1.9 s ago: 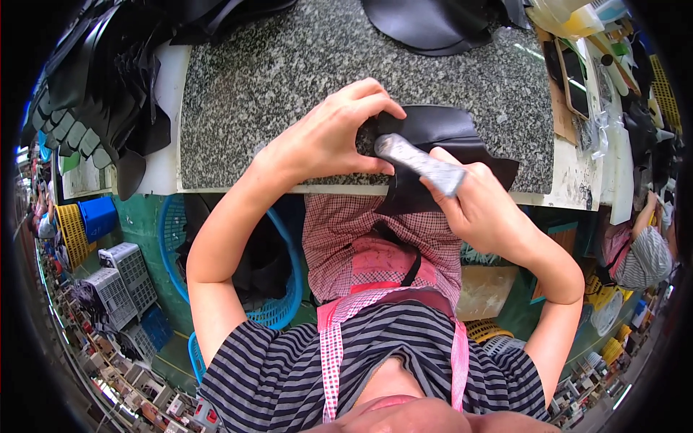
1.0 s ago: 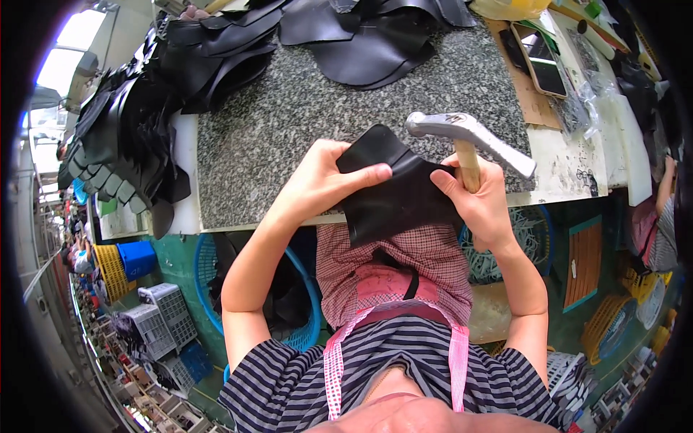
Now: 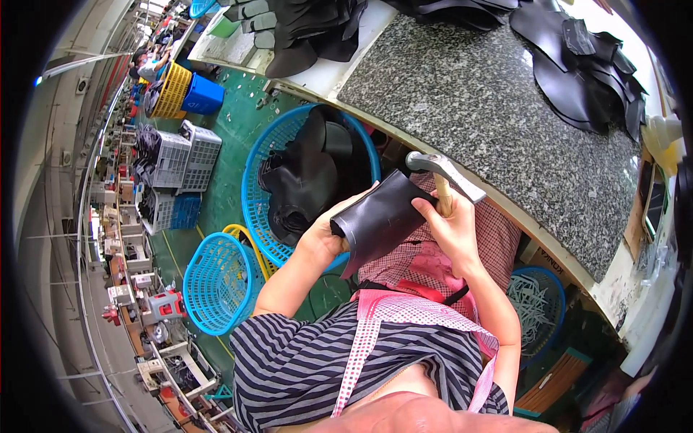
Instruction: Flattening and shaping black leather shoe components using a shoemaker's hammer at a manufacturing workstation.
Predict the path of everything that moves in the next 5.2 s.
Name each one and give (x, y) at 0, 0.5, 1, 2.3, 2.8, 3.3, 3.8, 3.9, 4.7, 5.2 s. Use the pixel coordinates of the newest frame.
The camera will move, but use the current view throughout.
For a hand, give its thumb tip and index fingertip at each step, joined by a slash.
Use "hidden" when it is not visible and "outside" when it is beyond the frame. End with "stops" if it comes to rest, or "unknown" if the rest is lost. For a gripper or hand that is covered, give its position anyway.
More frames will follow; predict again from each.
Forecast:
shoemaker's hammer with wooden handle: (442, 186) (431, 190) (412, 200) (446, 207) (574, 207) (591, 89) (627, 118) (629, 159) (572, 254) (586, 238)
black leather shoe upper: (381, 219) (374, 221) (363, 235) (324, 166) hidden hidden hidden hidden hidden hidden
black leather shoe upper: (538, 30) (538, 30) (538, 30) (538, 30) (538, 30) (563, 30) (532, 227) (511, 233) (532, 219) (530, 220)
left hand: (373, 183)/(389, 191) (359, 185)/(379, 194) (350, 199)/(374, 210) (363, 176)/(353, 152) (339, 130)/(339, 136) (565, 31)/(569, 24) (570, 143)/(569, 118) (544, 176)/(542, 158) (549, 197)/(548, 188) (546, 195)/(544, 181)
right hand: (416, 203)/(429, 170) (408, 212)/(417, 199) (393, 213)/(404, 221) (425, 219)/(427, 211) (571, 220)/(555, 202) (590, 89)/(588, 104) (626, 118)/(614, 125) (625, 162)/(611, 174) (568, 259)/(568, 256) (586, 249)/(580, 253)

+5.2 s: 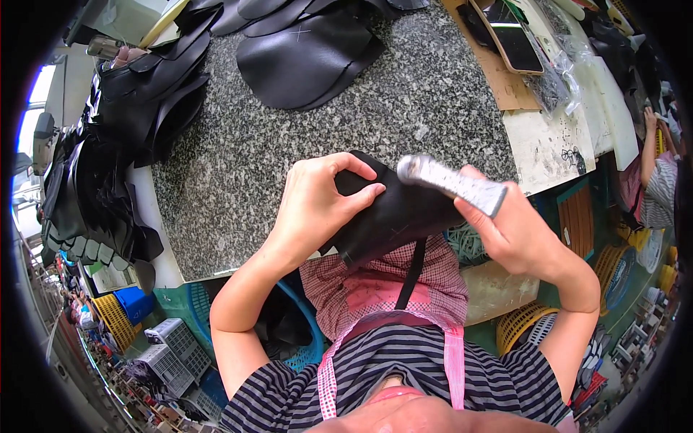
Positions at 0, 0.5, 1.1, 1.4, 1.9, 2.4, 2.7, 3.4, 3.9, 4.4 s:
shoemaker's hammer with wooden handle: (453, 186) (423, 191) (421, 178) (425, 182) (432, 177) (413, 207) (415, 209) (413, 196) (447, 190) (428, 177)
black leather shoe upper: (390, 213) (385, 215) (389, 213) (389, 212) (387, 209) (382, 215) (380, 215) (376, 215) (401, 207) (404, 197)
left hand: (376, 189)/(364, 176) (373, 196)/(358, 182) (364, 211)/(348, 196) (363, 208)/(349, 193) (356, 221)/(344, 208) (350, 225)/(350, 215) (352, 224)/(344, 214) (349, 222)/(338, 208) (363, 208)/(362, 197) (363, 206)/(358, 194)
right hand: (459, 203)/(461, 202) (427, 203)/(440, 194) (429, 195)/(441, 186) (428, 199)/(436, 190) (420, 205)/(427, 195) (416, 226)/(420, 212) (414, 224)/(407, 201) (422, 214)/(421, 200) (439, 203)/(424, 181) (426, 196)/(424, 187)

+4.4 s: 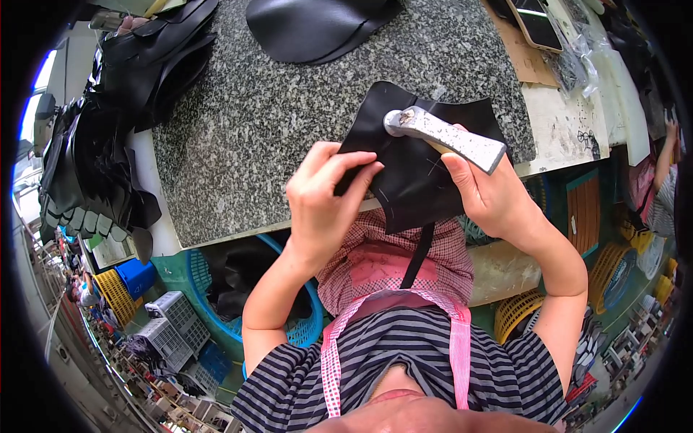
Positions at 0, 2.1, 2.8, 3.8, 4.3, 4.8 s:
shoemaker's hammer with wooden handle: (444, 139) (446, 140) (429, 181) (429, 140) (395, 169) (376, 179)
black leather shoe upper: (418, 158) (407, 158) (419, 137) (406, 149) (415, 129) (416, 129)
left hand: (374, 166)/(370, 152) (361, 170)/(359, 153) (345, 161)/(345, 150) (357, 175)/(338, 149) (359, 184)/(337, 146) (360, 190)/(335, 132)
right hand: (442, 157)/(440, 149) (450, 177)/(442, 153) (439, 198)/(438, 184) (423, 154)/(438, 143) (409, 179)/(423, 168) (393, 191)/(411, 180)

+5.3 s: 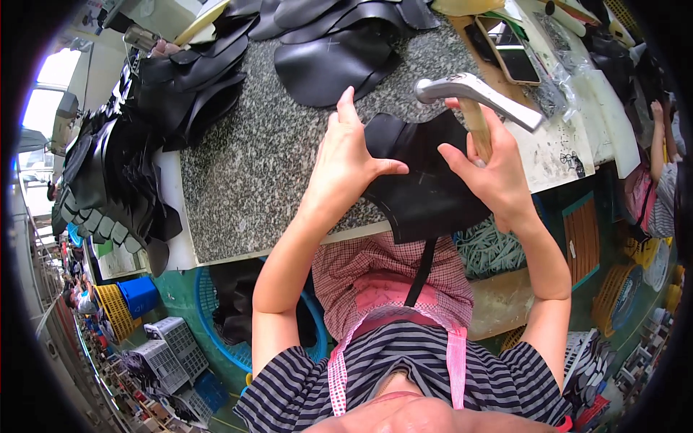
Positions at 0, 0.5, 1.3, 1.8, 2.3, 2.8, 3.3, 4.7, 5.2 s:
shoemaker's hammer with wooden handle: (474, 117) (424, 154) (315, 239) (386, 209) (393, 17) (367, 19) (342, 60) (393, 55) (458, 200)
black leather shoe upper: (422, 175) (367, 220) (299, 301) hidden hidden hidden hidden hidden hidden
black leather shoe upper: hidden hidden hidden hidden (279, 15) (247, 44) (314, 174) (377, 216) (399, 216)
flat black leather piece: hidden hidden hidden hidden hidden (257, 12) (280, 123) stops
left hand: (401, 162)/(353, 99) (329, 173)/(359, 185) (265, 292)/(281, 279) (206, 272)/(180, 272) (321, 22)/(310, 2) (229, 65)/(234, 45) (357, 216)/(372, 185) (364, 213)/(372, 195) (391, 192)/(394, 177)
right hand: (442, 149)/(452, 103) (398, 187)/(411, 178) (311, 270)/(321, 259) (379, 223)/(389, 225) (390, 19)/(393, 43) (353, 10)/(366, 32) (322, 86)/(339, 84) (391, 64)/(393, 83) (459, 213)/(452, 204)

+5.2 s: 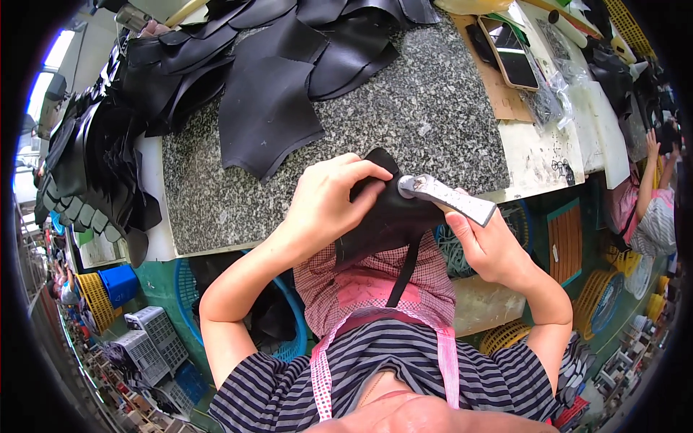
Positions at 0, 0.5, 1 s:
shoemaker's hammer with wooden handle: (446, 201) (445, 196) (434, 174)
left hand: (378, 189)/(382, 174) (376, 181)/(368, 165) (380, 183)/(370, 169)
right hand: (447, 215)/(440, 205) (446, 214)/(435, 197) (440, 191)/(438, 182)

